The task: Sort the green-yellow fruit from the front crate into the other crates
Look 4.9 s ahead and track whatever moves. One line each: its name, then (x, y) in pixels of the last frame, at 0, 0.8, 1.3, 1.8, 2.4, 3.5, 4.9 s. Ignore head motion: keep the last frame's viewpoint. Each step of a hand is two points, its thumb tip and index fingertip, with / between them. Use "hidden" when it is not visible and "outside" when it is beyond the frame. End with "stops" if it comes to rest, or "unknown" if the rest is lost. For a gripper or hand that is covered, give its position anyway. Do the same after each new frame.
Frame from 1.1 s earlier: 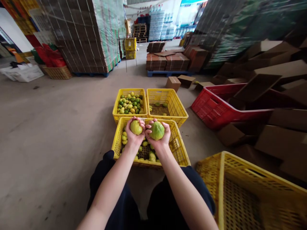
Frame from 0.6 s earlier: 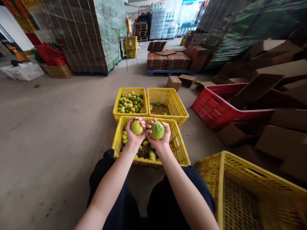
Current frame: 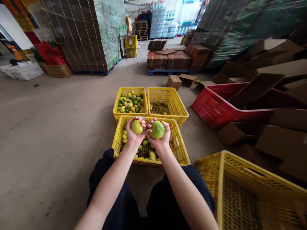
small yellow lemon: (137, 127) (136, 124) (133, 121) (130, 124) (131, 127) (134, 121) (141, 117)
large green and pale yellow lemon: (158, 130) (157, 127) (155, 129) (160, 129) (161, 129) (157, 124) (162, 121)
left hand: (135, 118)/(137, 119) (132, 115)/(136, 115) (128, 117)/(133, 115) (127, 117)/(131, 116) (130, 119)/(131, 120) (129, 119)/(136, 115) (136, 117)/(139, 113)
right hand: (161, 122)/(157, 119) (162, 116)/(157, 118) (157, 122)/(155, 121) (160, 124)/(158, 122) (164, 121)/(160, 120) (161, 123)/(155, 118) (163, 124)/(164, 119)

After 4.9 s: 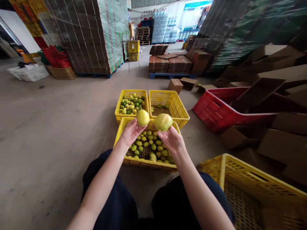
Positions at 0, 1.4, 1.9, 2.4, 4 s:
large green and pale yellow lemon: (163, 122) (158, 129) (152, 150) (169, 111) (164, 109)
left hand: (138, 117)/(140, 114) (138, 115)/(136, 114) (132, 151)/(137, 145) (125, 149)/(127, 147) (156, 144)/(157, 147)
right hand: (164, 124)/(165, 120) (184, 137)/(181, 135) (157, 152)/(156, 152) (164, 108)/(164, 111) (174, 149)/(175, 143)

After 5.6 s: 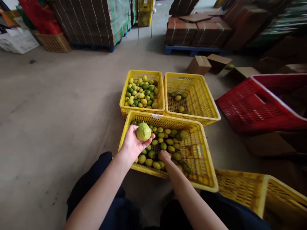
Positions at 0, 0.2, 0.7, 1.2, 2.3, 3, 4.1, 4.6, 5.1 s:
wrinkled yellow-green lemon: (143, 132) (145, 132) (151, 131) (165, 146) (178, 142) (174, 138) (158, 127) (162, 132) (156, 134)
dark green lemon with a pale side: hidden hidden (182, 136) (214, 161) (213, 153) (203, 145) (191, 143) (191, 146) (199, 156)
left hand: (139, 126)/(147, 126) (140, 127)/(149, 127) (151, 124)/(160, 127) (170, 146)/(170, 142) (197, 161)/(175, 135) (176, 134)/(175, 130) (153, 123)/(164, 124) (164, 131)/(169, 130) (156, 126)/(164, 129)
right hand: (157, 153)/(159, 151) (158, 154)/(160, 151) (182, 142)/(184, 127) (226, 177)/(210, 149) (202, 163)/(216, 141) (201, 154)/(200, 132) (202, 151)/(197, 139) (195, 148)/(189, 140) (203, 145)/(194, 149)

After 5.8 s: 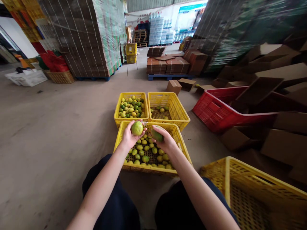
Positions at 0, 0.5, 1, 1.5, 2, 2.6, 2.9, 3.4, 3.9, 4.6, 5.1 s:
wrinkled yellow-green lemon: (137, 128) (136, 129) (138, 128) (138, 127) (136, 127) (140, 125) (140, 124) (142, 126) (144, 124) (137, 126) (136, 127)
dark green lemon with a pale side: (157, 135) (155, 134) (157, 133) (156, 131) (157, 130) (155, 127) (155, 126) (154, 126) (156, 125) (159, 130) (160, 131)
left hand: (136, 121)/(141, 120) (135, 123)/(141, 121) (133, 122)/(140, 119) (134, 124)/(141, 122) (132, 125)/(139, 122) (141, 126)/(140, 118) (142, 127)/(140, 118) (145, 129)/(143, 120) (146, 126)/(142, 119) (135, 118)/(139, 122) (134, 120)/(140, 121)
right hand: (153, 126)/(153, 127) (155, 124)/(154, 126) (158, 126)/(152, 127) (158, 125)/(154, 126) (159, 125)/(154, 125) (149, 130)/(156, 121) (148, 130)/(154, 121) (150, 131)/(153, 120) (150, 130)/(158, 120) (161, 120)/(157, 125) (161, 122)/(157, 125)

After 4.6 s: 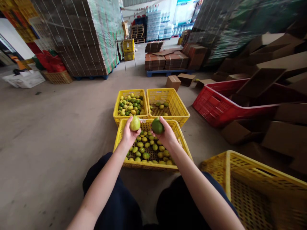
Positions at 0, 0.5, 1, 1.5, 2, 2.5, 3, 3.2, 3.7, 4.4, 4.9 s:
wrinkled yellow-green lemon: (135, 123) (134, 124) (132, 127) (130, 127) (131, 125) (132, 127) (132, 126) (131, 127) (134, 126) (136, 124) (135, 121)
dark green lemon with a pale side: (158, 126) (159, 127) (158, 131) (160, 130) (160, 130) (158, 131) (156, 131) (157, 132) (153, 129) (154, 129) (154, 122)
left hand: (132, 116)/(137, 119) (132, 117)/(138, 118) (132, 120)/(135, 119) (128, 120)/(131, 119) (129, 120)/(132, 117) (131, 120)/(132, 118) (129, 119)/(131, 118) (129, 119)/(130, 118) (129, 123)/(136, 119) (132, 122)/(140, 121) (139, 121)/(133, 115)
right hand: (159, 117)/(156, 121) (160, 119)/(155, 122) (156, 120)/(154, 123) (158, 122)/(156, 123) (160, 122)/(159, 123) (155, 123)/(153, 124) (155, 122)/(153, 123) (154, 123)/(153, 123) (156, 124)/(153, 122) (157, 124)/(152, 124) (150, 124)/(155, 117)

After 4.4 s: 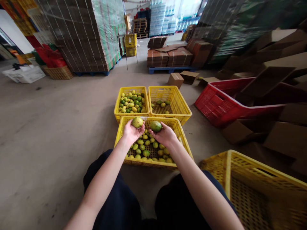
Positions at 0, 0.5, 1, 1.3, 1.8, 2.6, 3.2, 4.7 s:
wrinkled yellow-green lemon: (137, 122) (137, 118) (139, 117) (140, 118) (137, 122) (138, 122) (139, 122) (121, 118)
dark green lemon with a pale side: (156, 127) (157, 120) (155, 119) (155, 119) (160, 124) (155, 123) (156, 123) (133, 101)
left hand: (133, 119)/(141, 118) (141, 118)/(135, 113) (146, 121)/(138, 113) (146, 121)/(139, 113) (134, 114)/(143, 115) (132, 115)/(135, 112) (135, 115)/(137, 110) (118, 115)/(118, 111)
right hand: (159, 122)/(154, 121) (153, 122)/(158, 115) (151, 124)/(156, 113) (151, 123)/(157, 114) (162, 117)/(154, 116) (161, 115)/(159, 114) (160, 113)/(161, 113) (139, 101)/(136, 103)

